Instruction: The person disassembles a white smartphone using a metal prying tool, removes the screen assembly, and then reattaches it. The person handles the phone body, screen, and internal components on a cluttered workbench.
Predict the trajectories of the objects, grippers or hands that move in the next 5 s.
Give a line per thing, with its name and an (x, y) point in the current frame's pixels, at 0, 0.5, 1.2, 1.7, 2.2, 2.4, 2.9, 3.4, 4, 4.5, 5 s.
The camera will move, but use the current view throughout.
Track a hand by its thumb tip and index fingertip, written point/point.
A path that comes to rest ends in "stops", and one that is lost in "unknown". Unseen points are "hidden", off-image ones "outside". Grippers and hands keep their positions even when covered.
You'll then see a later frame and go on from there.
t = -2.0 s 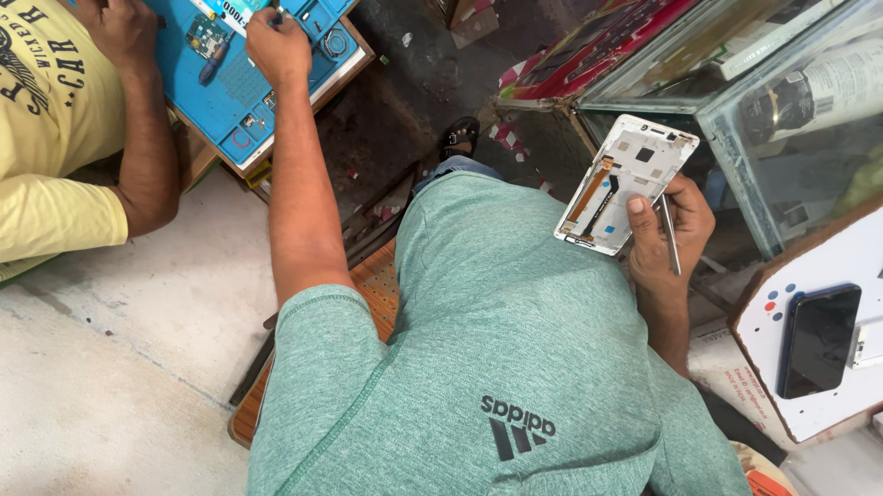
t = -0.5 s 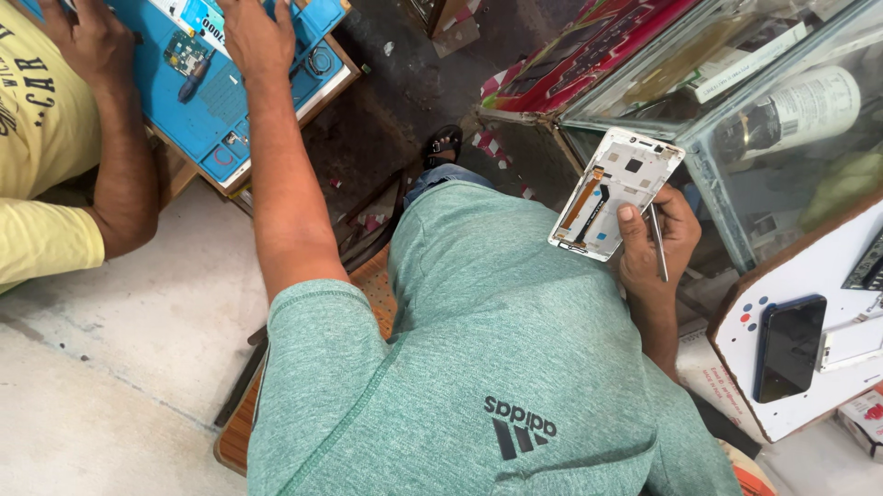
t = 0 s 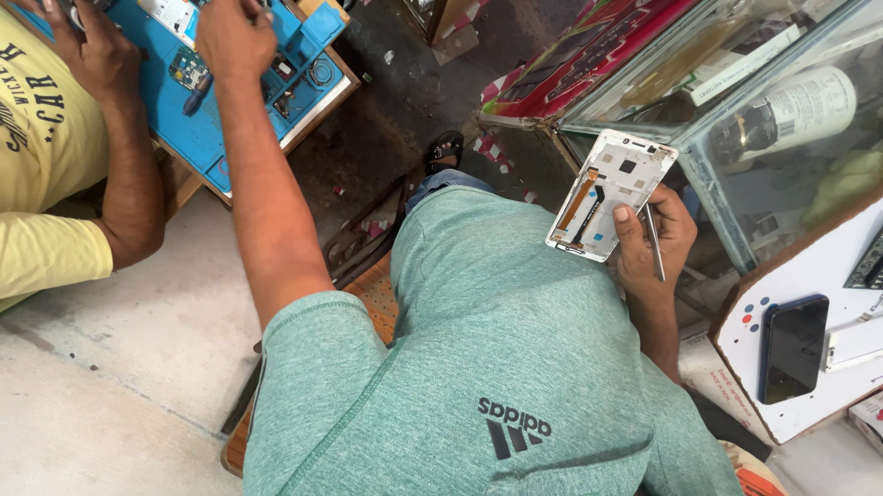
white smartphone screen assembly: (611, 196) (606, 195) (580, 219) (620, 230) (678, 319) (704, 359) (778, 393) (779, 338) (766, 366) (773, 416) (756, 413)
metal tweezers: (654, 242) (649, 243) (627, 258) (658, 281) (696, 375) (713, 413) (764, 439) (791, 389) outside hidden hidden
small green block: hidden hidden hidden hidden (617, 256) (643, 307) hidden hidden hidden hidden hidden
left hand: (261, 10)/(251, 14) outside (390, 35)/(353, 3) (354, 59)/(343, 22) (632, 256)/(665, 219) (672, 307)/(690, 294) (773, 405)/(782, 383) (771, 338)/(780, 320) (771, 368)/(782, 341) (778, 422)/(788, 391) (759, 420)/(767, 389)
right hand: (619, 206)/(630, 189) (614, 206)/(623, 192) (591, 224)/(596, 213) (630, 240)/(633, 229) (685, 335)/(690, 317) (712, 376)/(719, 355) (773, 403)/(782, 384) (794, 377)/(792, 347) outside outside outside

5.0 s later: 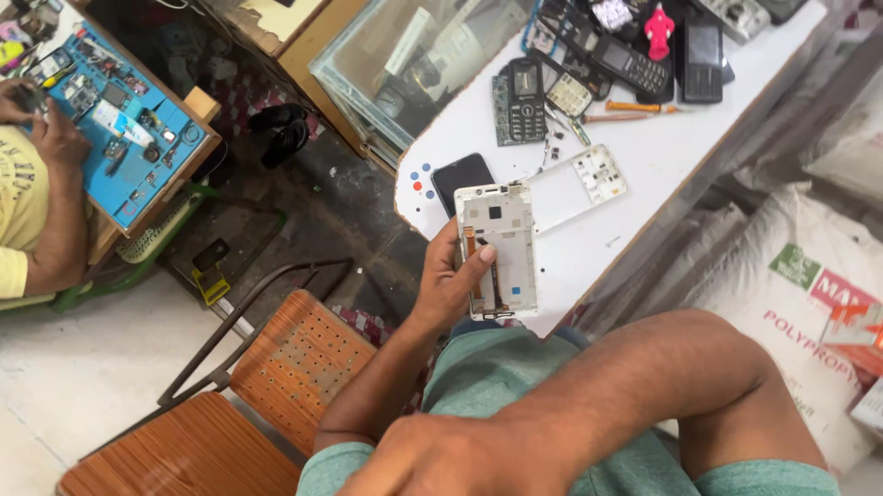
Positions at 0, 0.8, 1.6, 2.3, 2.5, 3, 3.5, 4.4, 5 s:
white smartphone screen assembly: (497, 251) (543, 235) (558, 226) (573, 233) (578, 230) (587, 231) stops
metal tweezers: hidden (689, 238) (706, 202) (646, 161) (648, 166) (640, 166) (633, 152) (643, 154) (651, 170)
left hand: (490, 250)/(494, 221) (539, 235)/(516, 195) (578, 236)/(538, 168) (592, 235)/(546, 174) (608, 239)/(550, 172) (617, 243)/(560, 167) (618, 250)/(565, 175) (619, 250)/(574, 175) (615, 242)/(569, 172)
right hand: outside (645, 245)/(637, 223) (682, 194)/(663, 165) (602, 175)/(602, 164) (603, 174)/(606, 167) (599, 177)/(597, 167) (600, 164)/(597, 158) (610, 166)/(606, 164) (613, 179)/(609, 167)

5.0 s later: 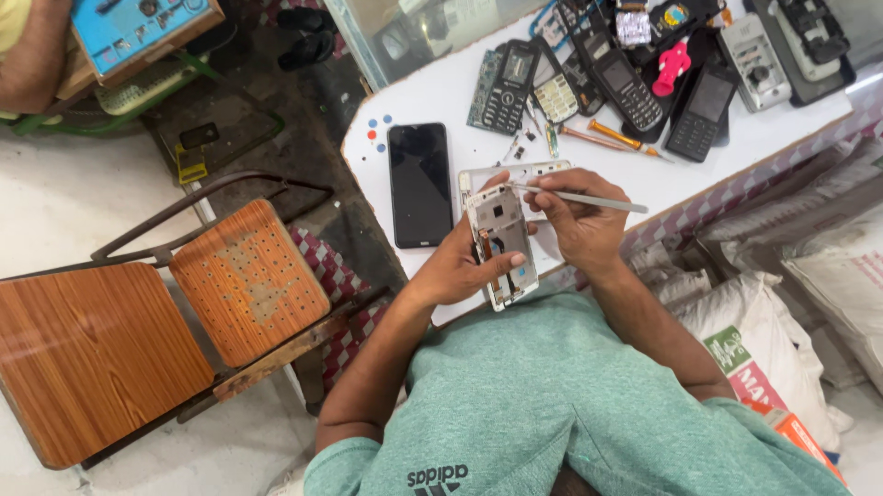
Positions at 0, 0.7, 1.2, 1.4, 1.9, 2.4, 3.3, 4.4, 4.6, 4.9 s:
metal tweezers: (582, 197) (569, 207) (575, 197) (562, 232) (544, 269) (538, 272) (573, 219) (619, 194) (626, 190) (623, 183)
left hand: (522, 257)/(504, 174) (522, 258)/(501, 174) (525, 259)/(502, 174) (525, 262)/(501, 172) (523, 265)/(500, 176) (518, 264)/(497, 184) (521, 269)/(494, 180) (509, 253)/(481, 173) stops
right hand: (542, 195)/(544, 182) (527, 201)/(535, 190) (534, 192)/(543, 184) (517, 210)/(527, 202) (504, 226)/(508, 216) (499, 241)/(502, 220) (535, 204)/(544, 200) (575, 184)/(591, 178) (581, 180)/(598, 176) (575, 176)/(592, 173)

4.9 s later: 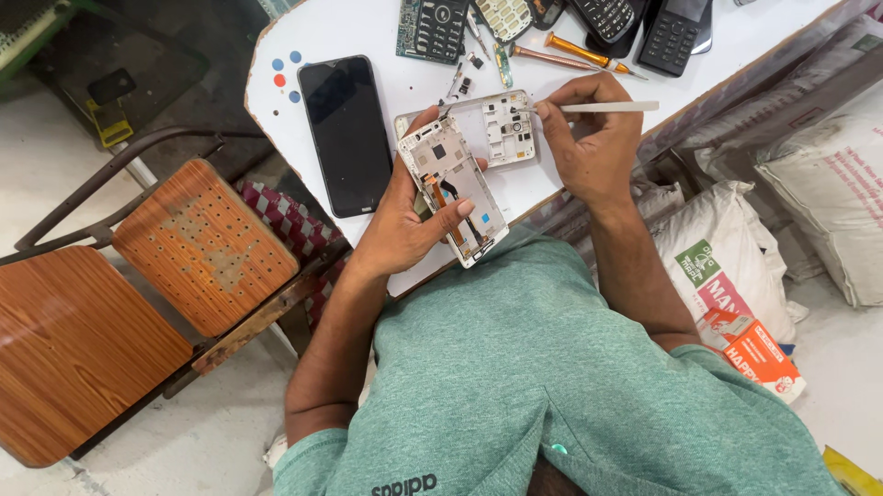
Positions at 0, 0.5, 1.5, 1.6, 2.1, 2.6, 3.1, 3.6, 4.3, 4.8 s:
white smartphone screen assembly: (453, 190) (453, 193) (460, 199) (460, 198) (459, 198) (457, 195) (459, 193) (451, 177) (432, 164) (430, 158)
metal tweezers: (596, 107) (595, 96) (579, 137) (580, 137) (579, 137) (577, 148) (577, 149) (564, 178) (522, 213) (514, 203)
small green block: hidden hidden hidden hidden hidden hidden (436, 220) (425, 215) (407, 206) (402, 195)
left hand: (469, 203)/(430, 114) (467, 207)/(431, 119) (471, 207)/(442, 118) (472, 207)/(442, 119) (470, 206)/(435, 117) (473, 204)/(436, 115) (442, 178)/(428, 113) (438, 190)/(392, 102) (397, 174)/(382, 86) (378, 172)/(384, 85)
right hand: (541, 105)/(560, 99) (541, 96)/(560, 93) (546, 112)/(566, 104) (544, 113)/(560, 106) (548, 116)/(564, 113) (540, 120)/(558, 122) (539, 119)/(552, 114) (506, 192)/(520, 162) (464, 244)/(488, 201) (462, 240)/(485, 195)

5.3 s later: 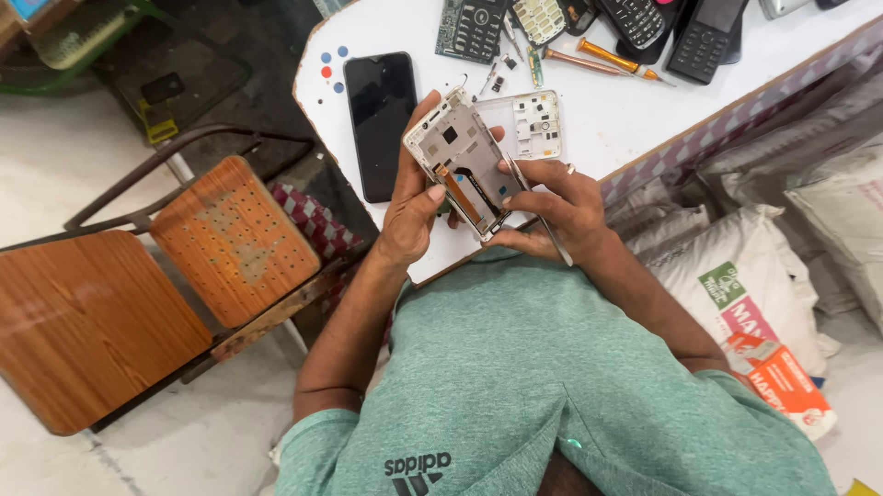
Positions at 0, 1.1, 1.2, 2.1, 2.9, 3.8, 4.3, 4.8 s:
white smartphone screen assembly: (466, 165) (457, 174) (455, 169) (432, 180) (463, 184) (473, 194) (488, 202) (491, 211)
metal tweezers: (541, 216) (569, 190) (572, 187) (589, 163) (618, 139) (601, 139) (579, 185) (579, 186)
small green block: (444, 207) hidden hidden hidden hidden (442, 200) (457, 190) (460, 193)
left hand: (449, 189)/(434, 100) (421, 222)/(442, 111) (417, 220)/(451, 113) (408, 232)/(445, 126) (452, 214)/(458, 130) (478, 219)/(471, 131) (498, 211)/(475, 121) (502, 214)/(484, 131)
right hand: (486, 243)/(513, 202) (534, 193)/(518, 190) (531, 193)/(517, 186) (559, 159)/(535, 141) (578, 155)/(567, 144) (555, 166)/(569, 149) (515, 190)/(527, 178) (507, 191)/(540, 165)

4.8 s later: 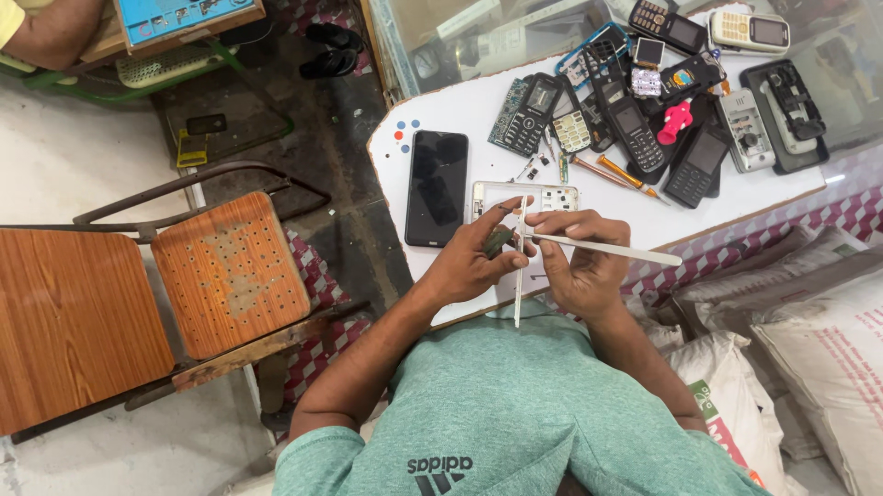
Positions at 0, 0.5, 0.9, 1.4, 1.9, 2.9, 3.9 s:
white smartphone screen assembly: (520, 262) (526, 257) (527, 249) (525, 250) (518, 262) (518, 258) (495, 233)
metal tweezers: (606, 248) (606, 230) (615, 217) (612, 220) (608, 222) (602, 187) (608, 188)
small green block: (497, 241) (503, 241) (503, 239) (505, 241) (502, 250) (472, 261) (454, 254)
left hand: (532, 264)/(526, 196) (537, 266)/(527, 192) (539, 262)/(529, 188) (534, 251)/(531, 191) (528, 254)/(526, 201) (515, 293)/(517, 218) (496, 265)/(489, 196)
right hand: (541, 244)/(575, 226) (549, 230)/(576, 213) (559, 217)/(572, 202) (556, 217)/(566, 209) (558, 228)/(565, 215) (597, 208)/(614, 203) (577, 262)/(575, 255)

